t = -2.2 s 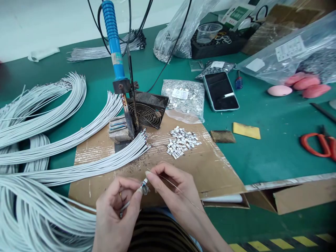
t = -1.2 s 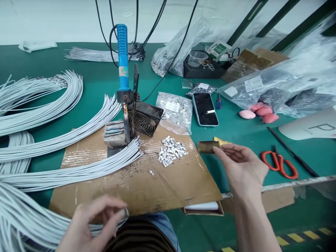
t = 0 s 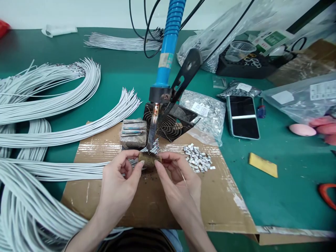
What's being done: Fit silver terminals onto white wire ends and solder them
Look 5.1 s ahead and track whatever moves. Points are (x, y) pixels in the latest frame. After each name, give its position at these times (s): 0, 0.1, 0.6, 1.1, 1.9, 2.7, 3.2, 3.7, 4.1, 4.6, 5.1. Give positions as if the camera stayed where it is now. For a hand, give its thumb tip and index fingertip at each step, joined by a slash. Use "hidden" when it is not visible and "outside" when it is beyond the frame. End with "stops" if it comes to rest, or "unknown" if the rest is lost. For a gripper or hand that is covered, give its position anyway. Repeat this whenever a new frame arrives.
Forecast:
brown cleaning sponge: (149, 160) (150, 161) (258, 170) stops
white cable: hidden hidden (106, 176) (100, 220) (126, 217) (127, 217) (131, 218) (101, 215) (102, 213) (132, 215) (98, 207)
thin solder wire: (183, 177) (186, 179) (181, 200) hidden hidden (180, 212) (189, 220) (176, 222) (180, 224) (184, 210) (214, 203)
left hand: (141, 161)/(140, 156) (141, 160)/(139, 155) (107, 179)/(116, 176) (151, 243)/outside (154, 206)/(149, 219) (151, 203)/(148, 220) (151, 209)/(150, 226) (152, 203)/(150, 218) (151, 196)/(146, 206) (158, 199)/(146, 208) (150, 189)/(141, 198)

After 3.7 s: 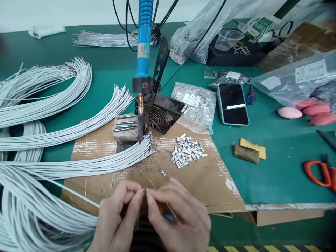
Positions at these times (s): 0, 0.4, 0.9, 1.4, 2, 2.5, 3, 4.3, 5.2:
white cable: (96, 204) (96, 202) (125, 202) (93, 197) (94, 193) (125, 192) (126, 190) (125, 165) (125, 154)
thin solder wire: (168, 206) (172, 207) (175, 194) (204, 187) (194, 189) (183, 187) (182, 189) (172, 179) (172, 167)
small silver terminal: (163, 172) (163, 172) (163, 172) (163, 172) (161, 172) (149, 179) (149, 180) (143, 157) (142, 145)
left hand: (144, 189)/(144, 203) (143, 183)/(140, 194) (149, 186)/(139, 196) (142, 177)/(135, 187) (147, 178)/(139, 186) (146, 180)/(141, 188) (147, 179)/(142, 188) (141, 156)/(137, 163) (139, 146)/(137, 150)
right hand: (150, 192)/(147, 200) (146, 189)/(142, 197) (149, 178)/(151, 197) (174, 164)/(174, 170) (162, 171)/(161, 172) (149, 175)/(149, 179) (149, 176)/(148, 179) (157, 162)/(159, 173) (153, 149)/(157, 158)

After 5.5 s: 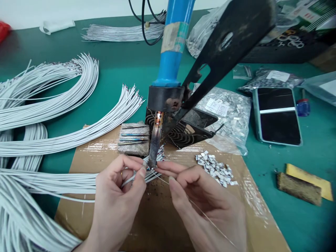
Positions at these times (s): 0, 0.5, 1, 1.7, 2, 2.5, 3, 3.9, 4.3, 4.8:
thin solder wire: (194, 205) (195, 206) (195, 207) (196, 208) (197, 208) (196, 208) (199, 210) (200, 212) (200, 213) (202, 215)

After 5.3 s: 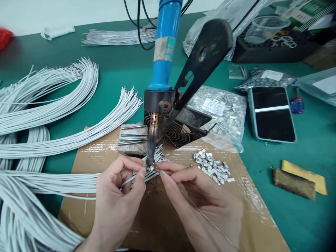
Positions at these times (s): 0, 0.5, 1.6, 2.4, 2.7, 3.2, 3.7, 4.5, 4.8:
white cable: (128, 181) (129, 183) (130, 185) (132, 229) outside (132, 212) (96, 223) stops
white cable: hidden hidden hidden hidden hidden hidden (134, 205) (136, 220) (135, 221)
white cable: hidden hidden hidden hidden hidden hidden (114, 210) (144, 209) (144, 209)
thin solder wire: (197, 209) (198, 210) (195, 213) (231, 202) (234, 202) (241, 209) outside (211, 230) (199, 244)
small silver terminal: (152, 168) (153, 169) (150, 169) (156, 188) (169, 227) (163, 178) (162, 177) hidden hidden
left hand: (145, 168)/(144, 175) (142, 168)/(143, 177) (142, 170)/(143, 178) (152, 193)/(146, 202) (155, 224)/(156, 241) (103, 191)/(104, 189) (101, 219)/(101, 208) (157, 210)/(153, 220) (157, 210)/(154, 225)
right hand: (162, 173)/(167, 189) (160, 174)/(165, 188) (160, 175)/(162, 187) (239, 188)/(207, 176) (253, 195)/(213, 182) (252, 196)/(216, 189) (214, 192)/(209, 186) (175, 207)/(174, 211) (162, 215)/(156, 214)

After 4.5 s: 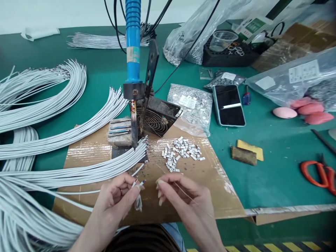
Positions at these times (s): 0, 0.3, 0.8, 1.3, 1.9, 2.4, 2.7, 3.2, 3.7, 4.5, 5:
white cable: (126, 194) (126, 194) (126, 197) (129, 200) (124, 194) (125, 195) (126, 195) (125, 197) (127, 192) stops
white cable: (133, 185) (133, 184) (131, 192) (128, 196) (120, 192) (119, 194) (120, 194) (124, 195) (124, 192) stops
thin solder wire: (183, 190) (174, 200) (177, 200) (186, 212) (169, 209) (177, 195) (180, 201) (174, 209) (182, 203) (179, 202) (179, 201)
left hand: (142, 182)/(141, 194) (143, 181)/(141, 197) (142, 183)/(139, 197) (147, 190)/(141, 207) (142, 181)/(140, 189) (144, 186)/(139, 194) (144, 186)/(139, 193) (148, 186)/(140, 192) (148, 187)/(140, 194) stops
right hand: (157, 179)/(157, 184) (147, 186)/(142, 186) (148, 185)/(143, 188) (151, 195)/(147, 206) (149, 191)/(141, 188) (155, 183)/(148, 189) (146, 187)/(143, 188) (151, 193)/(146, 196) (154, 191)/(149, 190) (150, 189)/(146, 189) (150, 189)/(147, 190)

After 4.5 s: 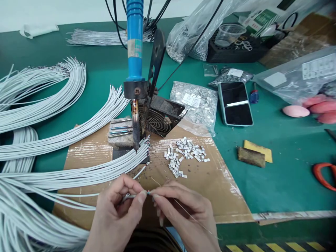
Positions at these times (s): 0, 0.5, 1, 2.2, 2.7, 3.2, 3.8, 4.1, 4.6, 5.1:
white cable: (130, 197) (130, 196) (130, 196) (128, 186) (121, 171) (121, 162) stops
white cable: (125, 197) (125, 197) (125, 196) (119, 186) (114, 170) (114, 161) (112, 160) stops
thin solder wire: (184, 209) (184, 208) (192, 212) (187, 205) (168, 184) (173, 181) (173, 179) stops
small silver terminal: (150, 193) (151, 193) hidden (151, 180) (141, 161) (140, 153) stops
left hand: (150, 192)/(144, 199) (151, 191)/(144, 199) (150, 190)/(142, 197) (145, 181)/(141, 186) (134, 164)/(131, 169) (135, 155)/(133, 160) (133, 153)/(131, 158) stops
right hand: (152, 194)/(148, 194) (152, 193)/(149, 195) (166, 190)/(161, 188) (165, 173)/(151, 167) (155, 167)/(157, 181) (153, 160)/(155, 172) (152, 158)/(156, 169) (152, 158)/(156, 169) (151, 157)/(155, 170) (149, 157)/(152, 169)

